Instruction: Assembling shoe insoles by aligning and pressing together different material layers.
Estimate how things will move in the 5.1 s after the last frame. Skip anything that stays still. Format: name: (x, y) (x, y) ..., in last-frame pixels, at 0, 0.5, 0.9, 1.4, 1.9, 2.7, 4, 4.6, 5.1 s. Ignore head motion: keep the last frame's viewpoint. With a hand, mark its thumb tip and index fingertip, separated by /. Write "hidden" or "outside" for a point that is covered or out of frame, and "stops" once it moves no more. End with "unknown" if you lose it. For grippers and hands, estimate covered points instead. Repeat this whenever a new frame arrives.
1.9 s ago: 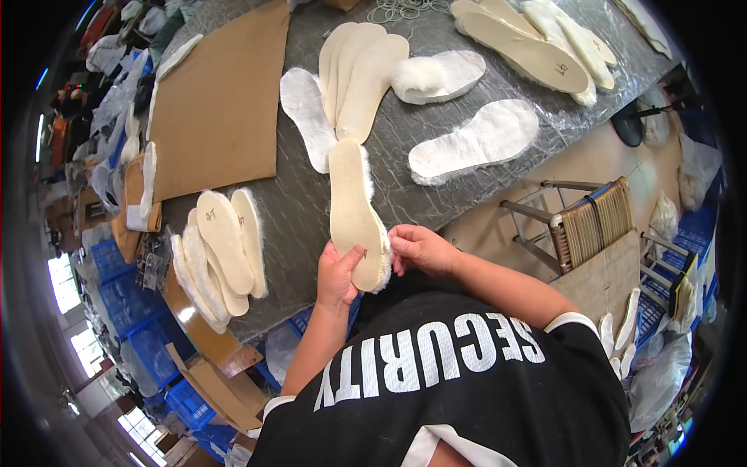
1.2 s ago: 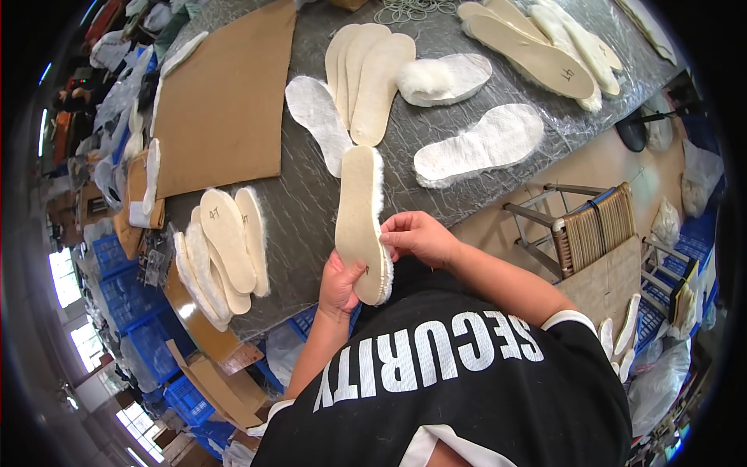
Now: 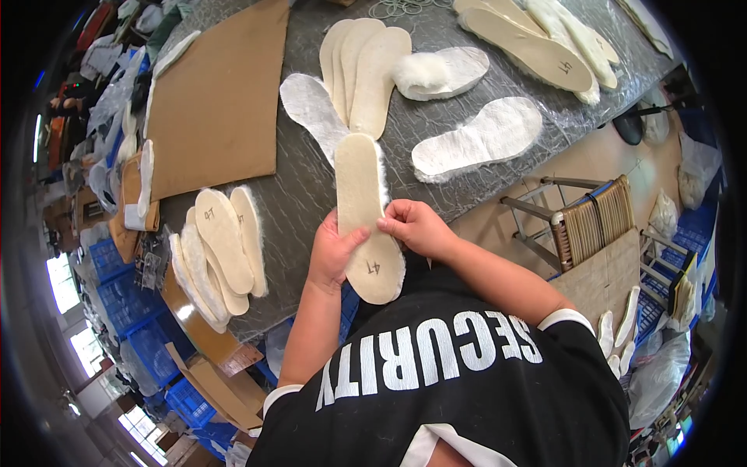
fur-lined beige insole marked 47: (364, 218) (365, 195) (441, 84) (497, 8) (347, 85) (367, 158) (380, 187) (376, 193) (368, 208)
left hand: (367, 229)/(364, 206) (360, 220)/(359, 203) (350, 215)/(355, 206) (352, 156)/(354, 154) (341, 105)/(341, 80) (356, 140)/(352, 129) (365, 175)/(360, 156) (364, 182)/(353, 157) (357, 184)/(346, 163)
right hand: (376, 222)/(383, 230) (381, 209)/(388, 215) (443, 119)/(446, 117) (483, 42)/(490, 30) (404, 76)/(406, 60) (376, 129)/(379, 118) (384, 162)/(387, 144) (376, 178)/(377, 174) (375, 194)/(377, 184)

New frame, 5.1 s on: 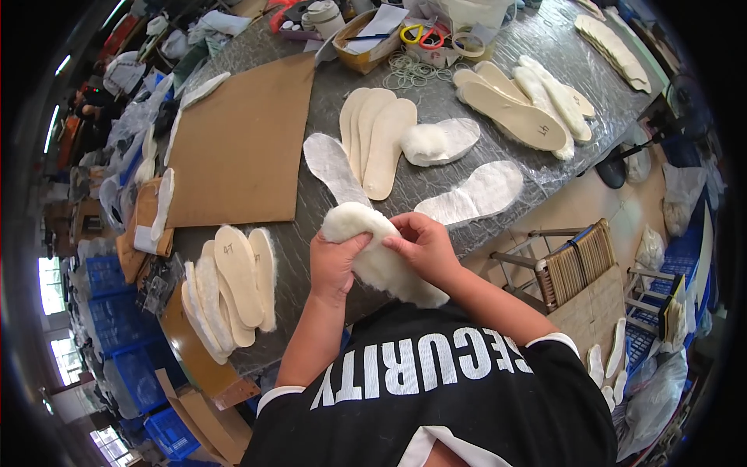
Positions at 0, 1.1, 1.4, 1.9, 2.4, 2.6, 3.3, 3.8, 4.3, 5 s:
fur-lined beige insole marked 47: (379, 255) (383, 257) (383, 253) (527, 113) (526, 90) stops
white fur insole liner: (334, 173) (334, 173) (334, 173) (334, 173) (336, 219) (334, 254) (346, 221) (346, 221) (338, 258) (376, 283)
beige foam insole marked 47: (388, 147) (388, 147) (388, 147) (388, 147) (388, 147) (388, 147) (394, 113) (325, 174) (290, 275) (347, 258)
left hand: (369, 235)/(360, 218) (366, 235)/(360, 219) (361, 231)/(355, 215) (362, 225)/(359, 222) (333, 261)/(337, 250) (305, 299)/(314, 293) (374, 174)/(378, 164) (302, 161)/(346, 153) (286, 285)/(292, 276) (344, 297)/(322, 251)
right hand: (383, 244)/(385, 237) (383, 238)/(384, 240) (389, 244)/(391, 245) (548, 116)/(537, 118) (393, 237)/(388, 235) (391, 237)/(391, 226) (414, 118)/(420, 116) (355, 248)/(347, 229) (363, 246)/(364, 251) (388, 300)/(381, 296)

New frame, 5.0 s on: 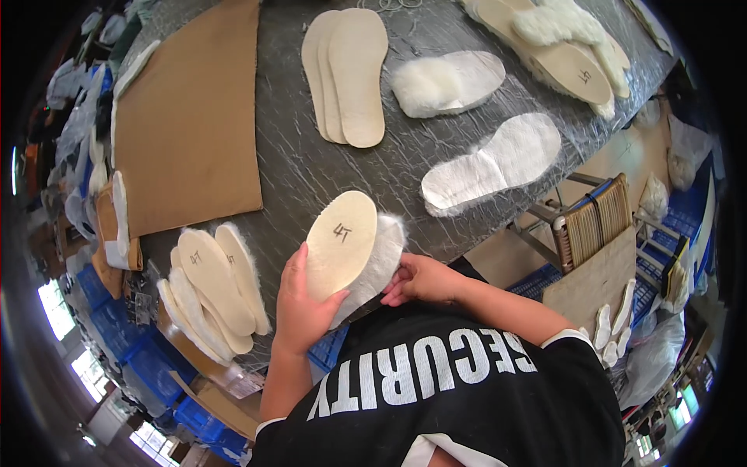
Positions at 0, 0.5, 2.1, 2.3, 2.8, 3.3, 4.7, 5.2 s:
white fur insole liner: (376, 264) (384, 223) (376, 219) (376, 219) (376, 219) (361, 250) (349, 261) (337, 250)
beige foam insole marked 47: (337, 248) (356, 269) (356, 268) (358, 268) (363, 267) (370, 270) (342, 277) (345, 268)
left hand: (341, 295)/(304, 245) (356, 315)/(327, 266) (360, 309)/(331, 258) (362, 309)/(332, 258) (371, 308)/(341, 256) (351, 290)/(344, 278) (309, 285)/(317, 281) (308, 278)/(315, 279)
right hand: (393, 286)/(383, 279) (407, 252)/(393, 231) (404, 250)/(392, 229) (399, 251)/(399, 236) (390, 292)/(371, 257) (406, 294)/(364, 246) (338, 283)/(331, 276) (334, 262)/(332, 255)

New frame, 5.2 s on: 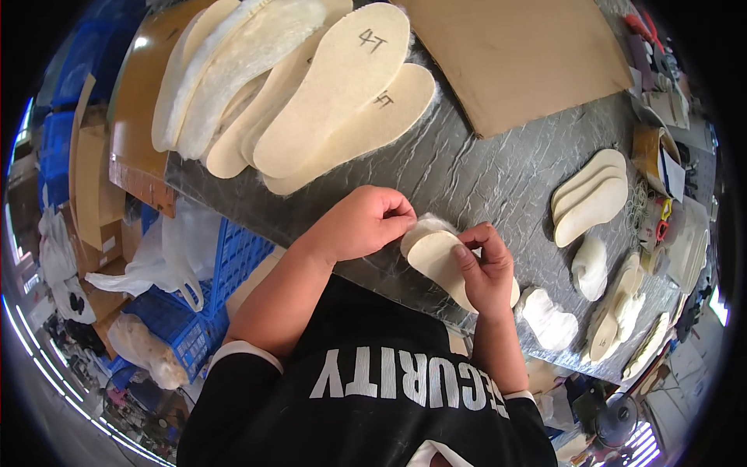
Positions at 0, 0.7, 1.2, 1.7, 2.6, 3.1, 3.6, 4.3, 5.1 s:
white fur insole liner: (430, 225) (434, 223) (422, 226) (416, 227) (440, 319) (443, 347) (438, 358) (444, 224) (423, 268)
beige foam insole marked 47: (453, 266) (453, 266) (448, 266) (432, 262) (466, 308) (468, 343) (454, 352) (441, 269) (447, 280)
left hand: (411, 224)/(409, 229) (416, 228)/(414, 236) (404, 231)/(404, 233) (385, 237)/(388, 220) (439, 297)/(463, 265) (454, 339)/(462, 306) (445, 353)/(453, 339) (383, 213)/(391, 198) (416, 292)/(450, 253)
right hand: (451, 250)/(459, 245) (450, 246)/(456, 240) (437, 245)/(446, 235) (431, 258)/(441, 233) (428, 280)/(411, 284) (412, 289)/(401, 289) (406, 294)/(396, 293) (445, 273)/(461, 248) (436, 319)/(449, 263)

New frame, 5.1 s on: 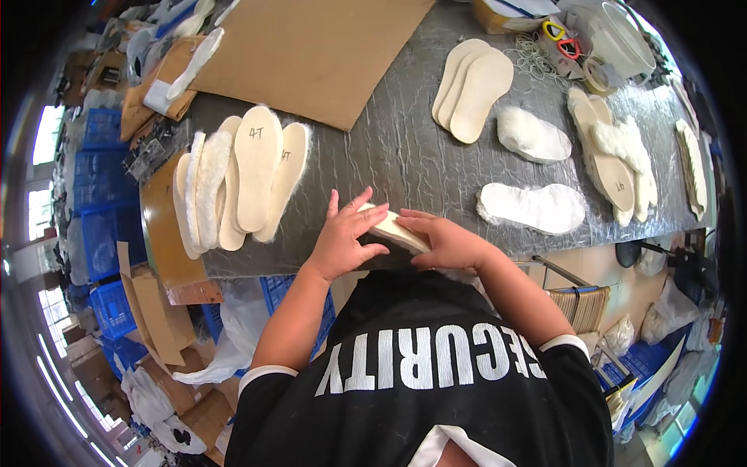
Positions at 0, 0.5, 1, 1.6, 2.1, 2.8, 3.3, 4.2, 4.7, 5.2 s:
white fur insole liner: (394, 239) (419, 251) (415, 242) hidden hidden hidden hidden hidden hidden hidden
beige foam insole marked 47: (399, 230) (418, 241) (412, 232) (222, 161) (229, 165) stops
beige foam insole marked 47: (480, 95) (480, 95) (480, 95) (480, 95) (480, 92) (416, 135) (420, 161) (466, 284) (488, 306) (469, 300)
white fur insole liner: (195, 64) (195, 64) (195, 64) (195, 64) (195, 64) (195, 64) (184, 57) (388, 218) (405, 240) (398, 215)
left hand: (386, 254)/(386, 211) (395, 240)/(393, 232) (393, 232)/(395, 218) (229, 212)/(225, 189) (438, 140)/(446, 131) (265, 32)/(265, 41) (174, 71)/(175, 73) (395, 224)/(392, 221) (410, 253)/(404, 230) (414, 273)/(419, 245)
right hand: (417, 266)/(398, 219) (426, 269)/(401, 232) (412, 265)/(404, 216) (447, 163)/(458, 140) (499, 127)/(498, 124) (401, 194)/(398, 177) (443, 118)/(445, 109) (501, 274)/(498, 267) (530, 293)/(522, 288) (516, 279)/(508, 275)

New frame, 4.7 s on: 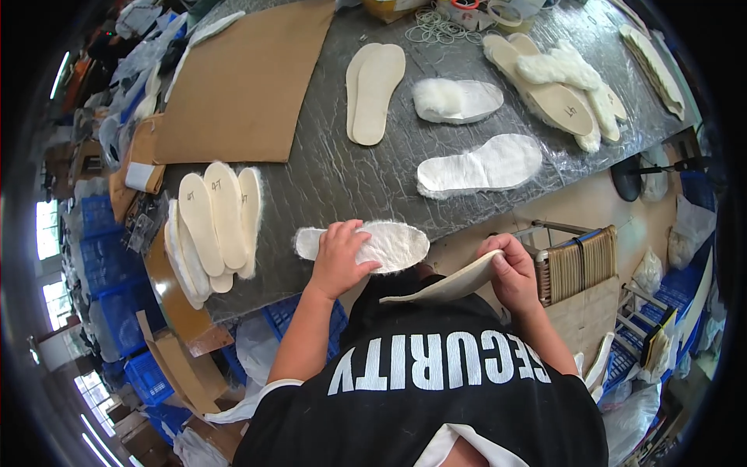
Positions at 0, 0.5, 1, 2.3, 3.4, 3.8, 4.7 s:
beige foam insole marked 47: (449, 284) (418, 283) (340, 270) (358, 239) (355, 242) (344, 245) (341, 238)
white fur insole liner: (364, 245) (353, 224) (353, 224) (353, 224) (353, 224) (340, 235) (330, 239)
left hand: (372, 255)/(360, 236) (365, 272)/(368, 245) (341, 320)/(320, 281) (352, 278)/(343, 227) (356, 281)/(351, 227) (315, 263)/(307, 252) (316, 250)/(312, 240)
right hand: (493, 256)/(485, 255) (463, 246)/(458, 246) (429, 249)/(423, 233) (409, 239)/(398, 224) (383, 265)/(366, 213) (394, 266)/(371, 214) (357, 277)/(327, 232)

